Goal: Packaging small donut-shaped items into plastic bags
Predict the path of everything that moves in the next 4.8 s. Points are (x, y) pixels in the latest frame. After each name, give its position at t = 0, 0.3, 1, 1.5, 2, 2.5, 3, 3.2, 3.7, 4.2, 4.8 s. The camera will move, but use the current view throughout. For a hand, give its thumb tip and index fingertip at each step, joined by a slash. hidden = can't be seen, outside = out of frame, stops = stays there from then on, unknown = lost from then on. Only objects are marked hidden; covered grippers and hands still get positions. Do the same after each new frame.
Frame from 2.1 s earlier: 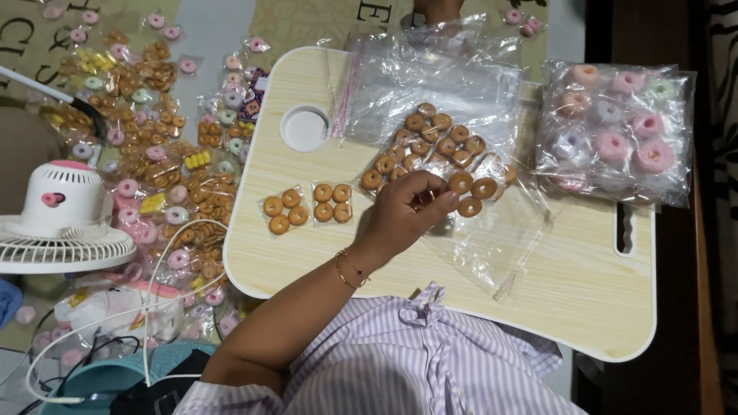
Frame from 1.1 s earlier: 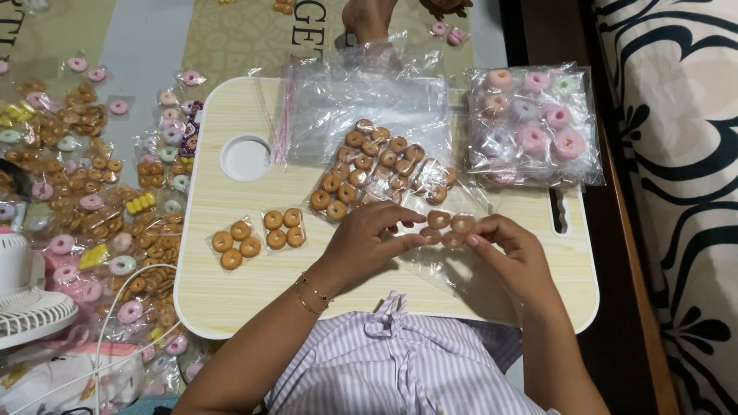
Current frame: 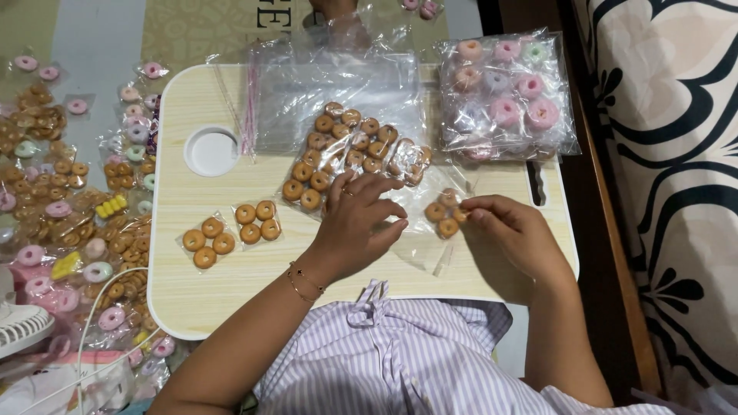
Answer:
small packet of four brown donuts: (446, 213) (428, 210) (414, 216) (403, 222) (403, 214) (391, 212) (395, 200) stops
left hand: (405, 224)/(400, 216) (386, 201)/(391, 180) (379, 195)/(377, 164) (377, 195)/(376, 165) (379, 195)/(376, 165) (381, 187)/(384, 159) (382, 196)/(387, 169) (386, 203)/(389, 175) (387, 204)/(390, 174) (382, 201)/(389, 176) (385, 197)/(385, 180)
right hand: (476, 212)/(468, 203) (447, 228)/(442, 214) (429, 237)/(418, 212) (423, 214)/(414, 206) (444, 198)/(440, 222) (402, 237)/(389, 222) (392, 222)/(388, 199) (393, 220)/(390, 198) (394, 216)/(392, 195) (394, 217)/(389, 192) (395, 219)/(392, 206)

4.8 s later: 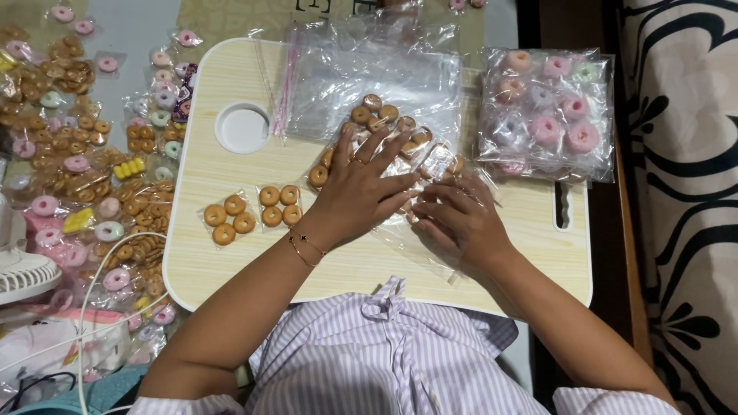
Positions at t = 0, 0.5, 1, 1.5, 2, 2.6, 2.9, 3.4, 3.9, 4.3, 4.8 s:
small packet of four brown donuts: (228, 219) (228, 219) (228, 219) (228, 219) (231, 217) (234, 215) (292, 165) (423, 199) (428, 178) (426, 179) (423, 199)
clear plastic bag of brown donut packets: (400, 173) (397, 169) (394, 166) stops
left hand: (412, 198)/(413, 180) (402, 196)/(397, 190) (393, 187)/(393, 185) (397, 188)/(395, 181) (296, 175)/(278, 148) (250, 216)/(229, 199) (314, 177)/(302, 164) (434, 217)/(430, 168) (418, 184)/(415, 159) (416, 185)/(414, 161) (418, 192)/(428, 174)
right hand: (417, 221)/(416, 207) (420, 218)/(412, 194) (460, 217)/(455, 204) (491, 198)/(483, 188) (489, 196)/(483, 190) (484, 193)/(478, 189) (489, 201)/(479, 198) (448, 197)/(447, 171) (456, 187)/(464, 164) (460, 183)/(463, 163) (447, 198)/(439, 195)

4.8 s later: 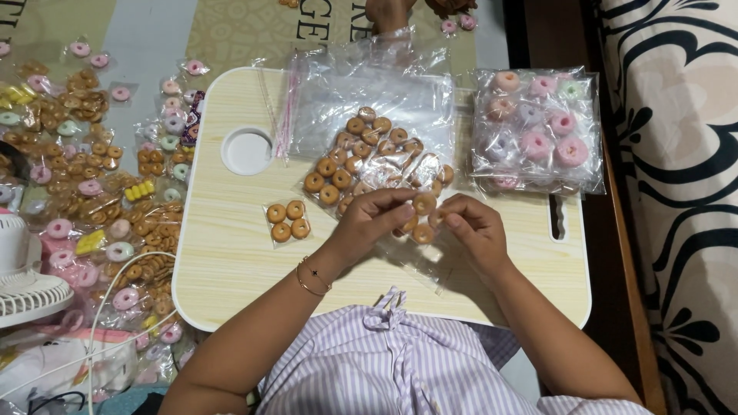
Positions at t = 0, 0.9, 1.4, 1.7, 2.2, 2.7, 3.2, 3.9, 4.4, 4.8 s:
left hand: (414, 210)/(424, 192) (421, 220)/(424, 210) (424, 223)/(427, 211) stops
right hand: (444, 215)/(437, 212) (440, 221)/(441, 196) (437, 219)/(440, 201) stops

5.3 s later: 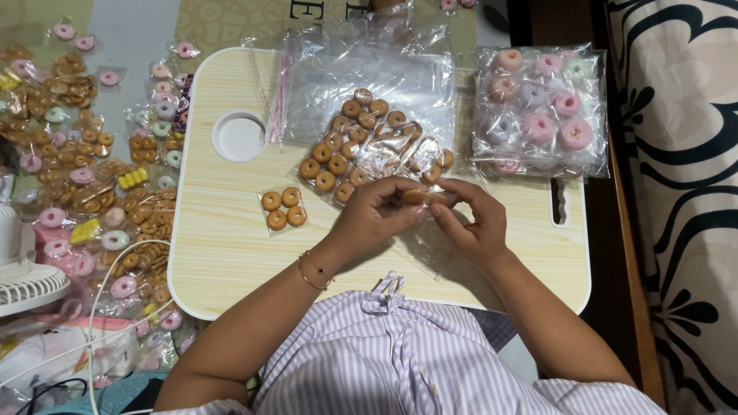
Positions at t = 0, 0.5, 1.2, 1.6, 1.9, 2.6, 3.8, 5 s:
left hand: (424, 213)/(425, 190) (413, 207)/(412, 190) (420, 210)/(418, 188) (425, 217)/(424, 187) (423, 215)/(423, 187) (422, 213)/(419, 186) (422, 217)/(423, 179) (421, 205)/(420, 171)
right hand: (433, 205)/(440, 178) (422, 207)/(426, 197) (428, 208)/(432, 208) (427, 207)/(431, 208) (429, 209)/(433, 210) (431, 205)/(431, 198) (429, 212)/(434, 210) (433, 203)/(435, 209)

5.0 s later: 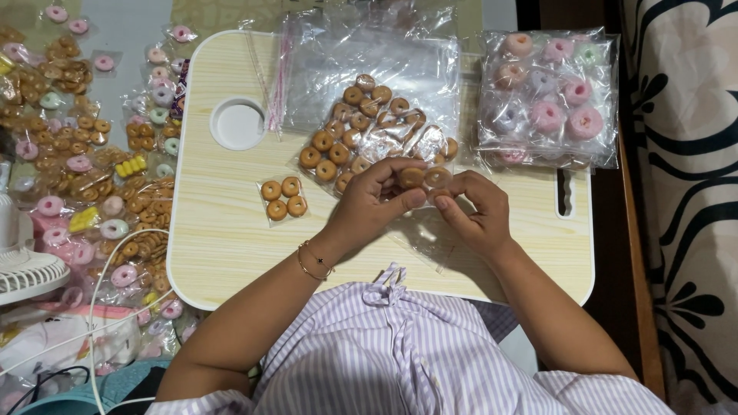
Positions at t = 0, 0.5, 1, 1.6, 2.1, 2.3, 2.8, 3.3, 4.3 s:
small packet of four brown donuts: (423, 180) (423, 183) (423, 182) (424, 184) (428, 187) (429, 189) (475, 162) (509, 167) (456, 204)
left hand: (424, 197)/(424, 161) (426, 198)/(425, 163) (426, 198)/(425, 164) (420, 190)/(421, 154) (422, 200)/(413, 180) (433, 212)/(424, 188) (441, 236)/(437, 229) (442, 228)/(434, 228) (401, 188)/(408, 160)
right hand: (437, 194)/(439, 200) (436, 197)/(438, 202) (436, 194)/(437, 199) (451, 190)/(438, 199) (455, 188)/(441, 190) (446, 187)/(441, 180) (487, 165)/(484, 154) (533, 177)/(534, 160) (471, 215)/(468, 209)

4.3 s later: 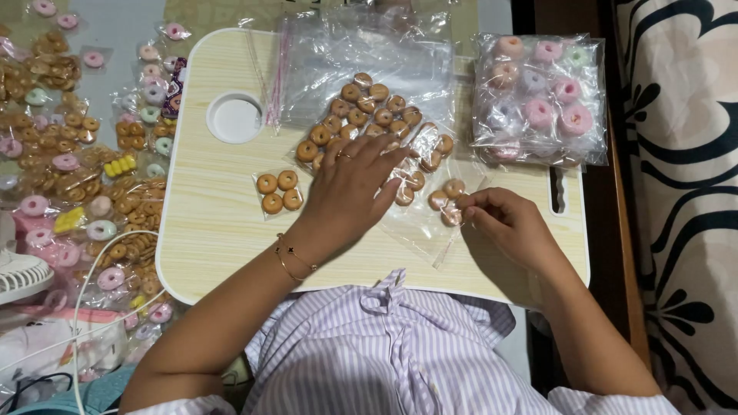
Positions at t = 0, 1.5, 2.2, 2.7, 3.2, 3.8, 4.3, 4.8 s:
small packet of four brown donuts: (451, 202) (419, 189) (405, 190) (407, 180) stops
left hand: (398, 185)/(405, 156) (386, 183)/(395, 166) stops
right hand: (466, 213)/(462, 207) (408, 215)/(404, 193) (397, 231)/(386, 207) (401, 221)/(389, 190) (414, 206)/(420, 198) (421, 191)/(429, 180) (406, 215)/(410, 203) (404, 216)/(396, 197)

